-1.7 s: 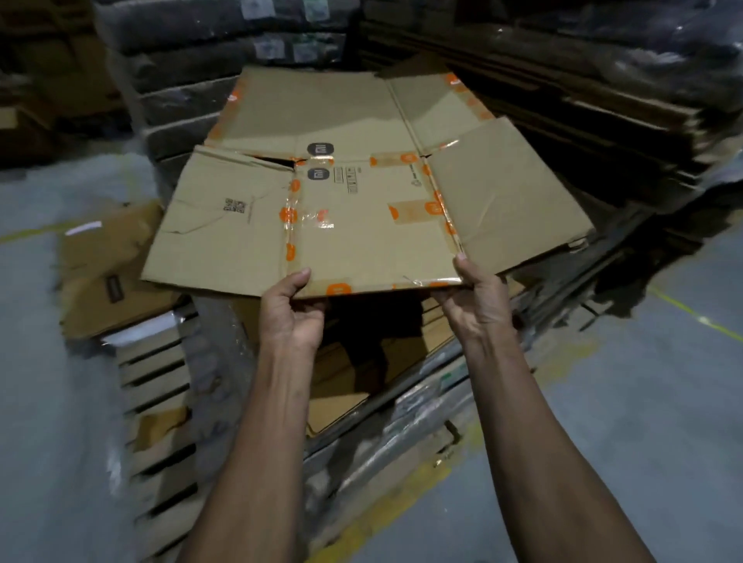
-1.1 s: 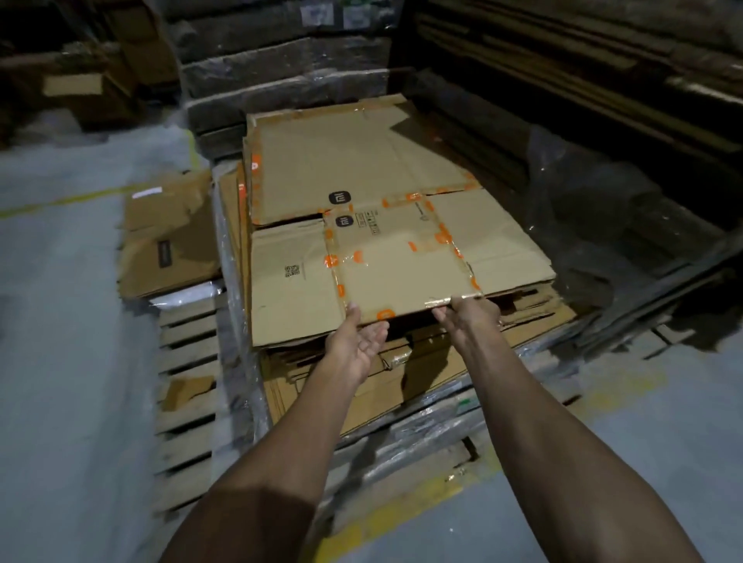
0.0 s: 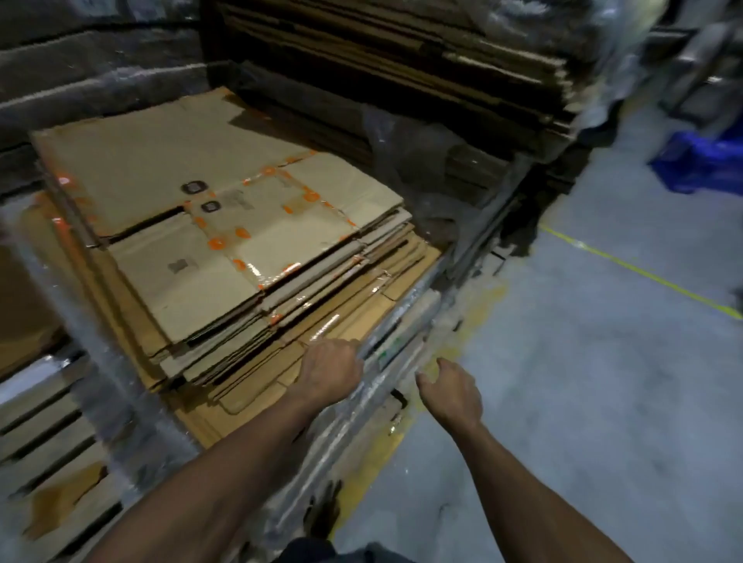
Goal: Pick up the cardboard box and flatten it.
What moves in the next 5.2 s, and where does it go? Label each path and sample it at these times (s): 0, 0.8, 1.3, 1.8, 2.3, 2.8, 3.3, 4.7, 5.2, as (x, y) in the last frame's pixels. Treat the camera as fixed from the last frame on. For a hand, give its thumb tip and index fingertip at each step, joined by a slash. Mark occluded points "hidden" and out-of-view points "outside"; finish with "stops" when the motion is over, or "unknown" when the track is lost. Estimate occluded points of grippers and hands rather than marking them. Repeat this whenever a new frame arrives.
left hand: (359, 354)/(352, 352) outside unknown
right hand: (419, 371)/(439, 362) outside unknown

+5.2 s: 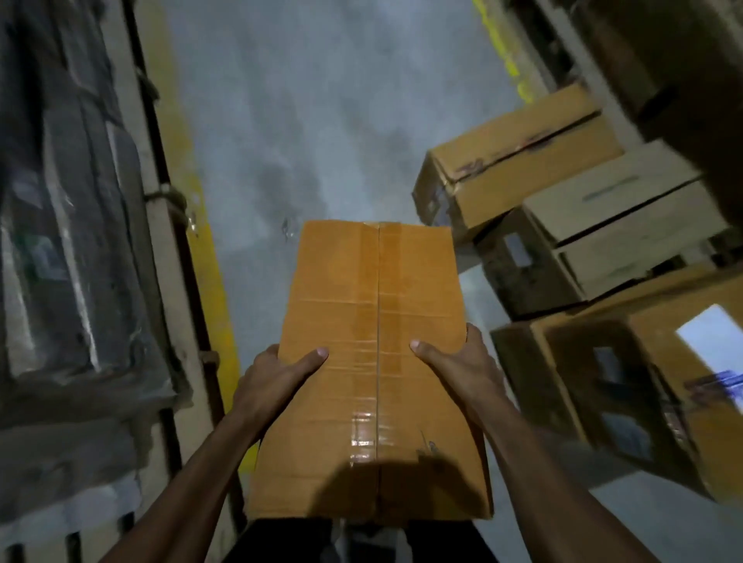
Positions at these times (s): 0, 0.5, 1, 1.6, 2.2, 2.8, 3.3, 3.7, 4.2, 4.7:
orange LuvLap cardboard box: (375, 369) (338, 367) (346, 361) (342, 379) (335, 400) (319, 511) (339, 440) (342, 413) (334, 443) (319, 558)
left hand: (325, 346)/(309, 351) (301, 357)/(293, 361) (312, 351)/(302, 347) (311, 424)/(301, 413) (299, 413)/(293, 399) (274, 425)/(269, 386) (311, 479)/(277, 422) (315, 447)/(281, 401) (310, 430)/(289, 386) (301, 437)/(273, 394)
right hand: (411, 338)/(456, 326) (363, 351)/(397, 335) (371, 352)/(403, 340) (374, 411)/(400, 411) (375, 418)/(393, 412) (377, 447)/(421, 415) (395, 384)/(422, 367) (357, 472)/(399, 423) (369, 445)/(406, 405) (372, 455)/(404, 423)

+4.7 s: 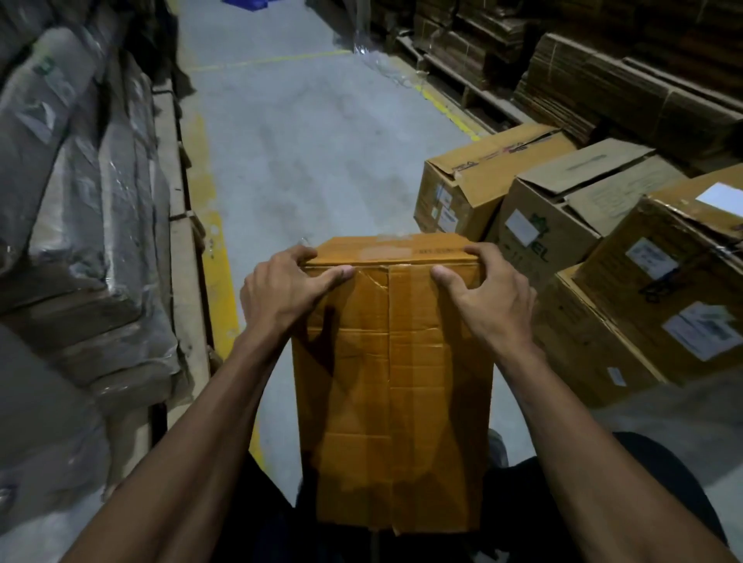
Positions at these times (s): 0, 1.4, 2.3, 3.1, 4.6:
orange LuvLap cardboard box: (391, 377) (379, 325) (382, 322) (377, 324) (372, 313)
left hand: (353, 265)/(316, 249) (341, 344)/(313, 350) (373, 337)/(350, 326) (313, 348)/(307, 358) (305, 339)/(297, 348)
right hand: (437, 263)/(464, 242) (414, 346)/(452, 319) (415, 348)/(454, 320) (410, 342)/(447, 315) (441, 319)/(454, 320)

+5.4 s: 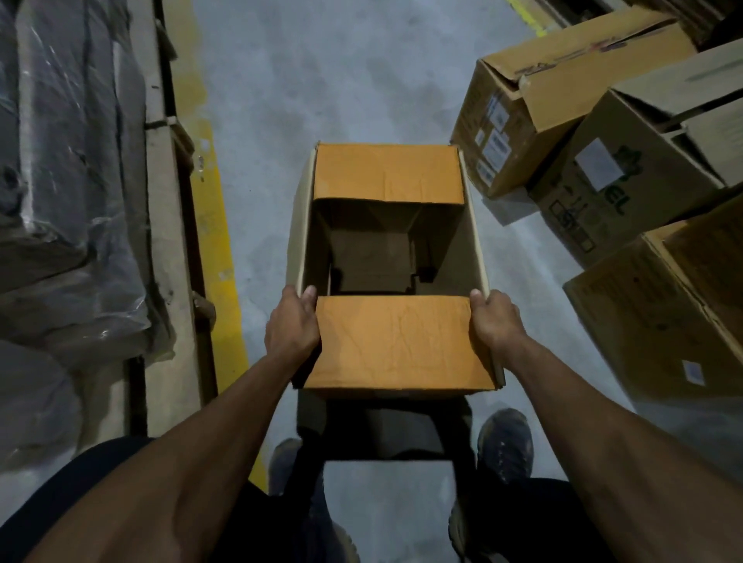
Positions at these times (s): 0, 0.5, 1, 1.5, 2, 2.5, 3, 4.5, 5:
orange LuvLap cardboard box: (395, 267) (388, 247) (389, 257) (393, 277) (392, 274) (391, 341) (396, 343) (382, 327) (386, 322)
left hand: (308, 285)/(301, 297) (344, 270)/(332, 245) (366, 261)/(346, 283) (376, 398)/(355, 372) (371, 395)/(356, 379) (369, 507)/(351, 456) (367, 249)/(381, 270) (399, 190)/(388, 180) (336, 271)/(316, 229)
right hand: (477, 287)/(479, 298) (458, 261)/(477, 242) (425, 265)/(432, 286) (419, 399)/(426, 373) (429, 387)/(429, 377) (427, 498)/(418, 454) (469, 316)/(508, 278) (465, 322)/(472, 314) (469, 324)/(478, 314)

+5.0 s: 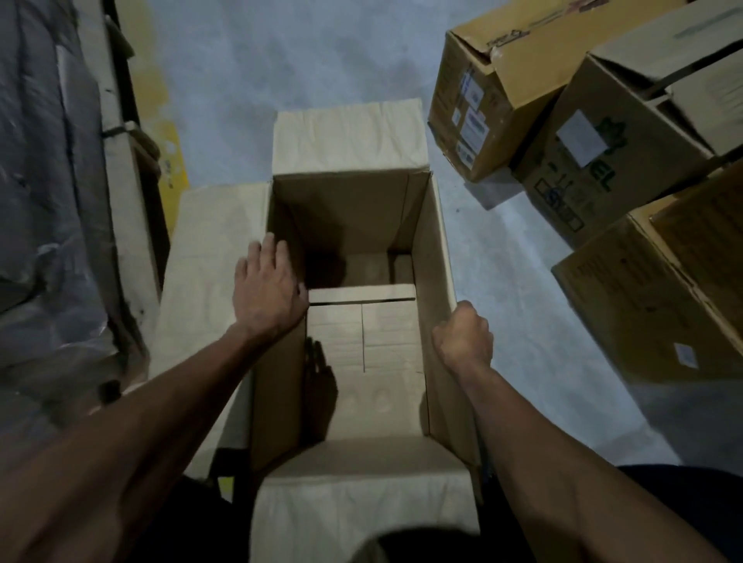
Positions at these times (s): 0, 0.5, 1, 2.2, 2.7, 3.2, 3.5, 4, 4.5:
orange LuvLap cardboard box: (358, 331) (368, 347) (355, 316) (330, 258) (320, 245) (343, 252) (365, 262) (369, 277) (413, 302)
left hand: (301, 281)/(276, 237) (277, 379)/(259, 378) (253, 353)/(251, 351) (417, 371)/(396, 328) (427, 394)/(404, 386) (424, 391)/(401, 384) (362, 261)/(341, 212) (246, 227)/(222, 203) (260, 262)/(272, 210)
right hand: (445, 327)/(455, 314) (450, 375)/(474, 356) (463, 345)/(461, 322) (499, 311)/(491, 269) unknown

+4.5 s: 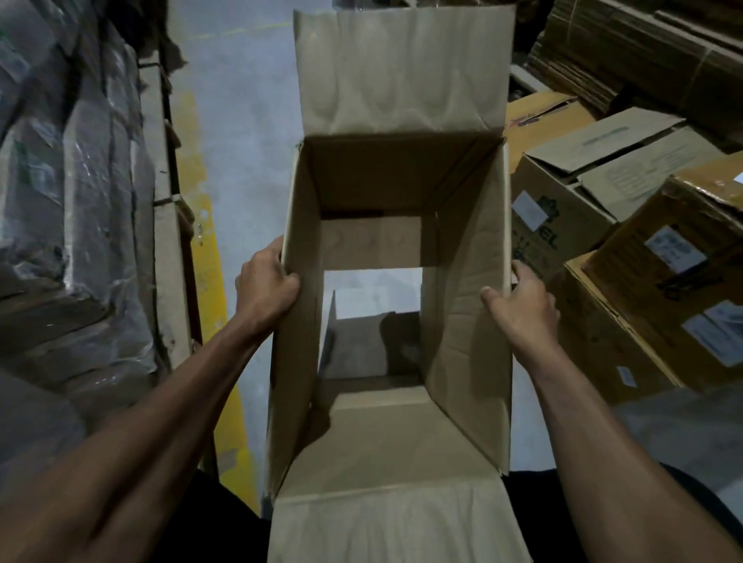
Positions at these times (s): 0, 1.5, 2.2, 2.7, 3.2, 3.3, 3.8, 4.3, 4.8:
orange LuvLap cardboard box: (395, 308) (346, 281) (386, 312) (477, 293) (460, 297) (452, 293) (356, 204) (375, 160) (393, 261)
left hand: (295, 278)/(303, 247) (355, 232)/(356, 249) (294, 282)/(241, 222) (406, 329)/(406, 281) (429, 369)/(418, 320) (425, 376)/(414, 326) (324, 188)/(315, 190) (309, 135)/(302, 130) (312, 250)/(332, 258)
right hand: (483, 284)/(508, 257) (456, 290)/(463, 270) (482, 286)/(486, 274) (532, 252)/(535, 255) (505, 247)/(501, 246) (484, 237)/(481, 236) (424, 293)/(446, 282) (468, 273)/(459, 273) (428, 301)/(432, 289)

